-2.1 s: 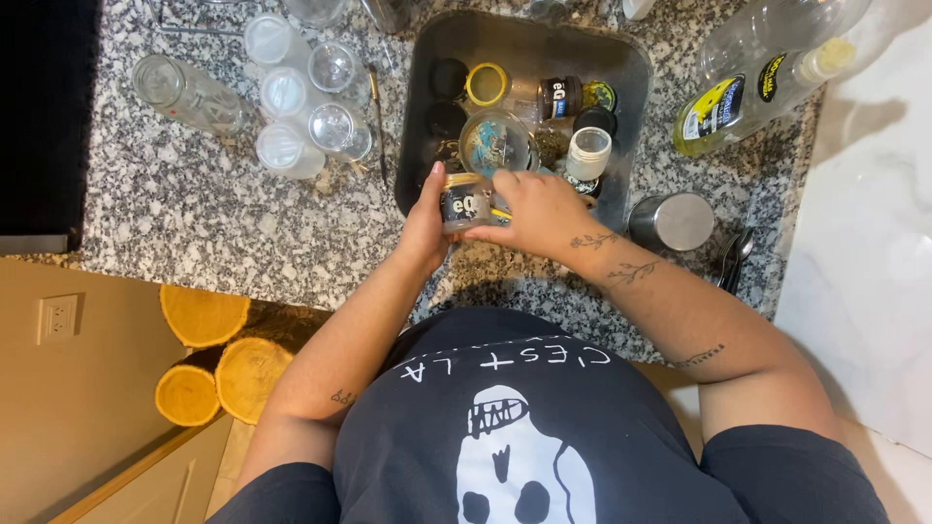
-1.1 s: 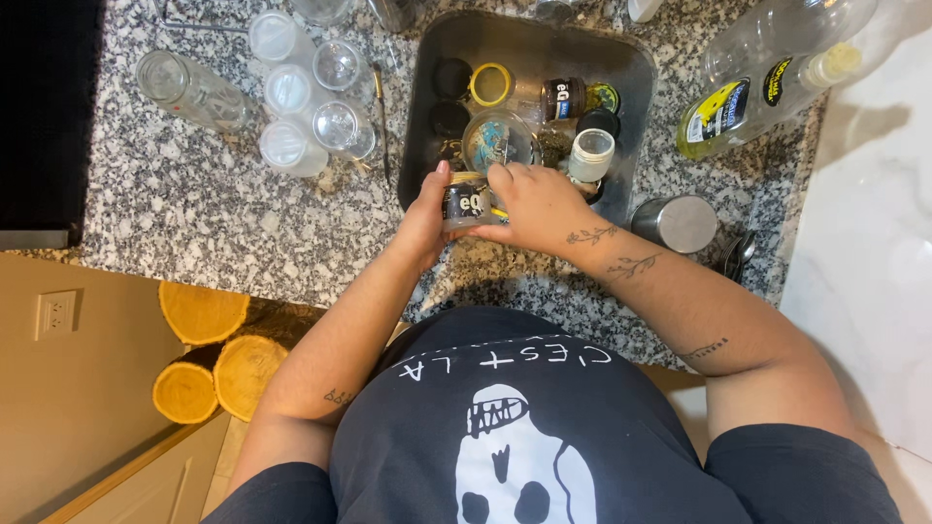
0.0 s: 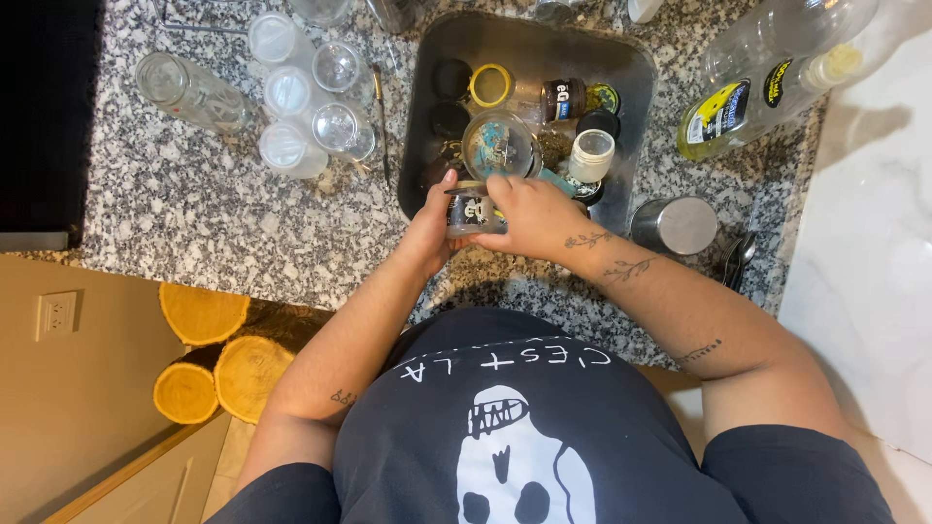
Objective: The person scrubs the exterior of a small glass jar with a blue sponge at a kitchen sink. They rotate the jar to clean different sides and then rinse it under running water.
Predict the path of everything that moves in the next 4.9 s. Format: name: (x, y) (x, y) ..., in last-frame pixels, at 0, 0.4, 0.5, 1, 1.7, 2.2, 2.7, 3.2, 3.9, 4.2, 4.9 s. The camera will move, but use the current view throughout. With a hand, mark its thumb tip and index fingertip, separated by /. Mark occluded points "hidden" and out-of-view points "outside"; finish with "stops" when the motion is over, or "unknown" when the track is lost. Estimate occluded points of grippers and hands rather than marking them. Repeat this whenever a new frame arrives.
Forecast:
small glass jar with yellow rim: (469, 208) (471, 211) (471, 211) (471, 204) (469, 199) (468, 194) (459, 194) (456, 194) (477, 186) (482, 195) (485, 194)
small kitchen knife: (484, 189) (486, 202) (486, 202) (487, 191) (484, 202) (488, 184) (496, 178) (504, 175) (502, 173) (498, 179) (497, 196)
left hand: (452, 171)/(467, 189) (453, 174)/(473, 197) (453, 174)/(474, 198) (453, 169)/(477, 190) (449, 164)/(468, 187) (444, 159)/(473, 181) (433, 158)/(446, 172) (435, 159)/(454, 170) (451, 153)/(480, 147) (463, 163)/(492, 164) (464, 164)/(500, 184)
right hand: (476, 239)/(496, 197) (477, 238)/(500, 210) (476, 240)/(500, 211) (478, 238)/(500, 198) (476, 227)/(499, 207) (474, 220)/(501, 194) (499, 192)/(524, 195) (505, 197)/(528, 197) (456, 223)/(509, 202) (458, 223)/(513, 208) (469, 224)/(507, 210)

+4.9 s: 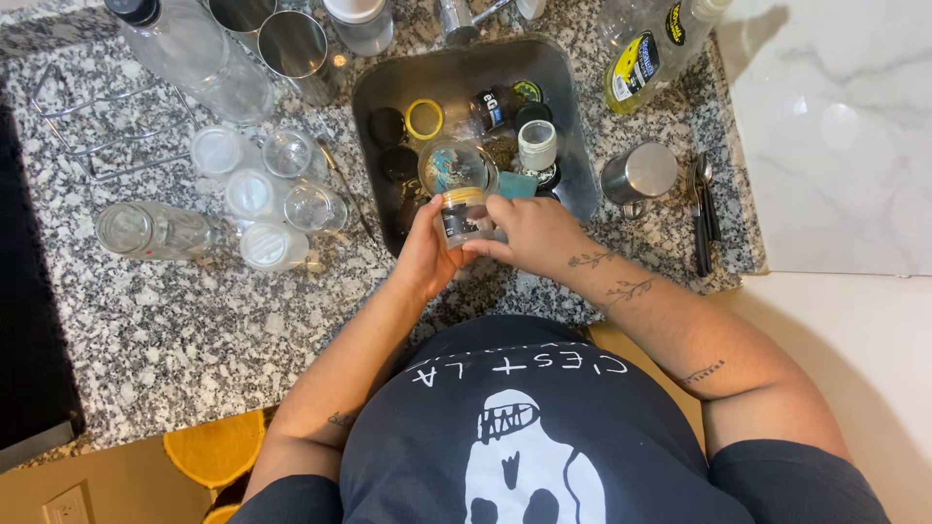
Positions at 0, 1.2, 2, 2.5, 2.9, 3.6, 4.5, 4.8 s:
small glass jar with yellow rim: (466, 215) (460, 195) (465, 206) stops
small kitchen knife: (482, 211) (480, 210) (482, 200) (481, 196) (476, 210) (481, 210) (481, 217) (481, 190)
left hand: (438, 196)/(475, 201) (432, 173)/(469, 184) (441, 182)/(469, 191) (444, 189)/(465, 194) (440, 187)/(462, 195) (442, 188)/(461, 197) (446, 193)/(452, 196) (447, 190)/(453, 189)

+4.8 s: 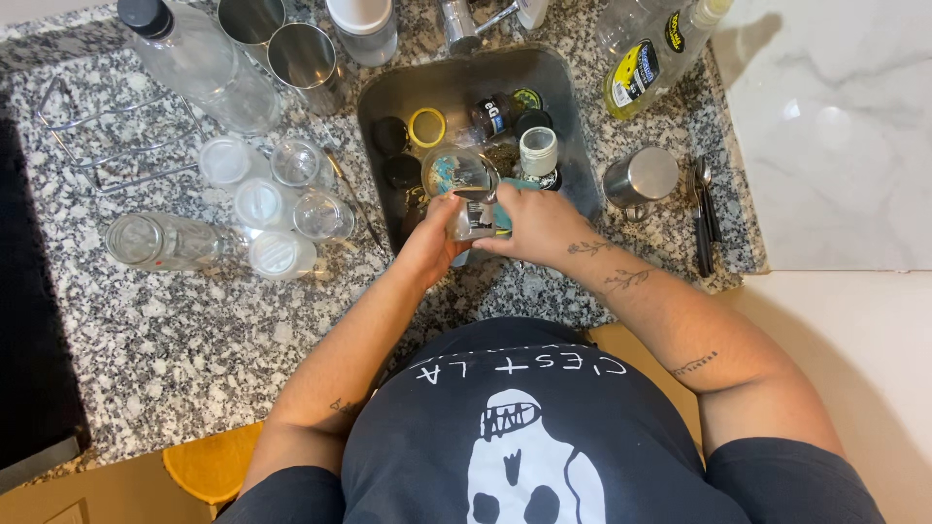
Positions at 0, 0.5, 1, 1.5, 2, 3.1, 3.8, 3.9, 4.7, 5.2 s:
small kitchen knife: (488, 195) (486, 212) (487, 193) (487, 189) (492, 189) (491, 194) (489, 214) stops
right hand: (479, 242)/(504, 207) (479, 242)/(503, 221) (474, 242)/(503, 214) (471, 238)/(505, 212) (478, 243)/(512, 206) (477, 242)/(513, 212) (476, 246)/(502, 223) (479, 249)/(508, 221) (476, 254)/(503, 211) (476, 215)/(506, 221)

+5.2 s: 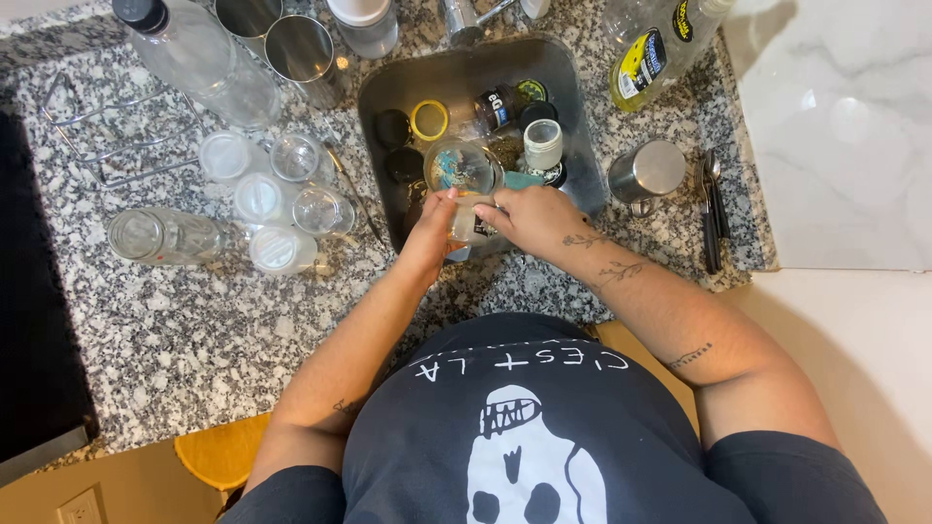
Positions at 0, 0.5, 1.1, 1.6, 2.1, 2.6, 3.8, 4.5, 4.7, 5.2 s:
small glass jar with yellow rim: (470, 218) (467, 210) (467, 212) (468, 212) (468, 202) (467, 202) (460, 198) (448, 222) stops
small kitchen knife: (488, 204) (493, 212) (481, 194) (479, 198) (486, 181) (487, 196) (481, 182) (474, 182) (472, 186) (486, 186)
left hand: (451, 189)/(458, 197) (443, 185)/(453, 190) (446, 181)/(456, 190) (449, 181)/(459, 191) (441, 175)/(453, 180) (431, 183)/(439, 178) (429, 185)/(428, 175) (433, 213)/(420, 203) (440, 215)/(414, 207) (470, 225)/(419, 211)
right hand: (477, 211)/(507, 217) (478, 220)/(515, 232) (469, 252)/(501, 208) (470, 245)/(504, 208) (466, 236)/(504, 206) (465, 225)/(495, 215) (469, 217)/(498, 208) (480, 225)/(491, 201) (477, 225)/(475, 208) (478, 216)/(478, 208)

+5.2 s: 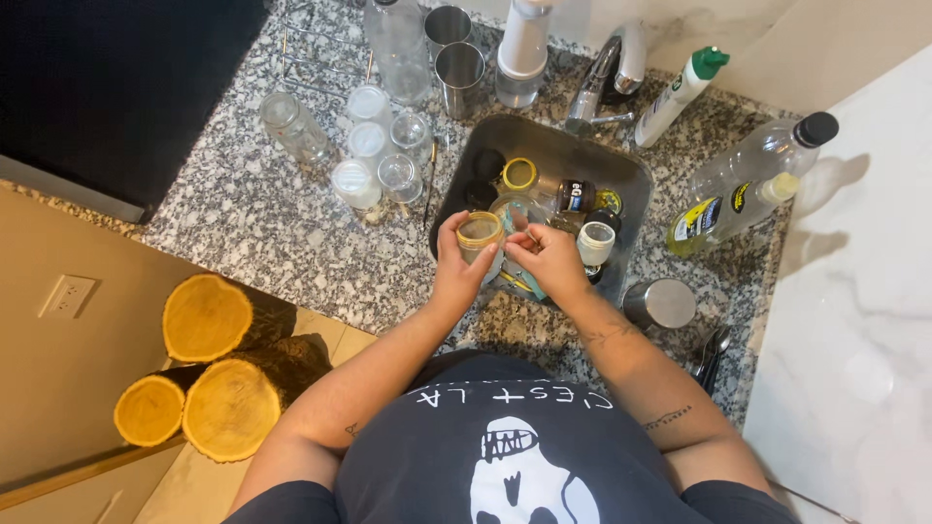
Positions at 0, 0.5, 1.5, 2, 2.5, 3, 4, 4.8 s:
small kitchen knife: (526, 229) (531, 240) (525, 228) (514, 244) (511, 234) (516, 224) (533, 219) (524, 241)
left hand: (495, 248)/(466, 215) (511, 261)/(485, 223) (490, 275)/(483, 213) (481, 270)/(476, 215) (484, 271)/(475, 215) (485, 264)/(470, 213) (505, 261)/(471, 218) (507, 269)/(485, 213)
right hand: (506, 247)/(510, 242) (520, 258)/(523, 255) (508, 272)/(545, 249) (502, 268)/(535, 254) (503, 265)/(533, 244) (504, 258)/(537, 238) (514, 250)/(540, 248) (498, 273)/(536, 257)

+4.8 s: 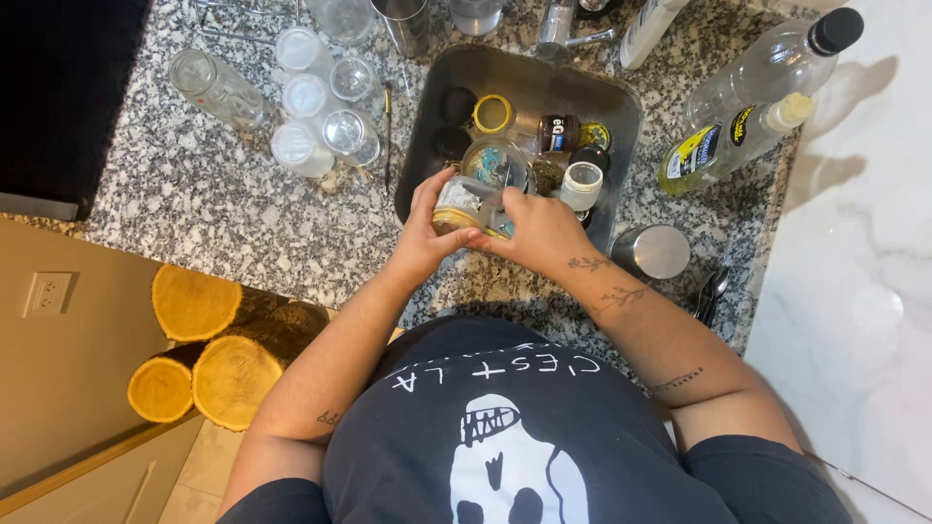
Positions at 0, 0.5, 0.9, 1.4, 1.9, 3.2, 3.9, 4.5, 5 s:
small glass jar with yellow rim: (462, 205) (465, 200) (467, 206) (451, 220) (424, 206) (434, 215) (443, 219) stops
small kitchen knife: (497, 199) (502, 184) (501, 202) (528, 183) hidden (464, 208) (469, 205) (468, 202) (471, 213)
left hand: (481, 232)/(453, 169) (485, 224)/(456, 166) (485, 232)/(460, 173) (469, 243)/(444, 187) (436, 221)/(420, 175) (436, 247)/(436, 175) (444, 245)/(447, 181) (443, 244)/(450, 181) (449, 249)/(459, 187)
right hand: (469, 240)/(512, 216) (474, 240)/(516, 202) (484, 241)/(523, 219) (512, 197)/(541, 197) (516, 303)/(499, 319) (432, 253)/(466, 232) (437, 245)/(485, 226) (430, 254)/(479, 223) (440, 254)/(487, 231)

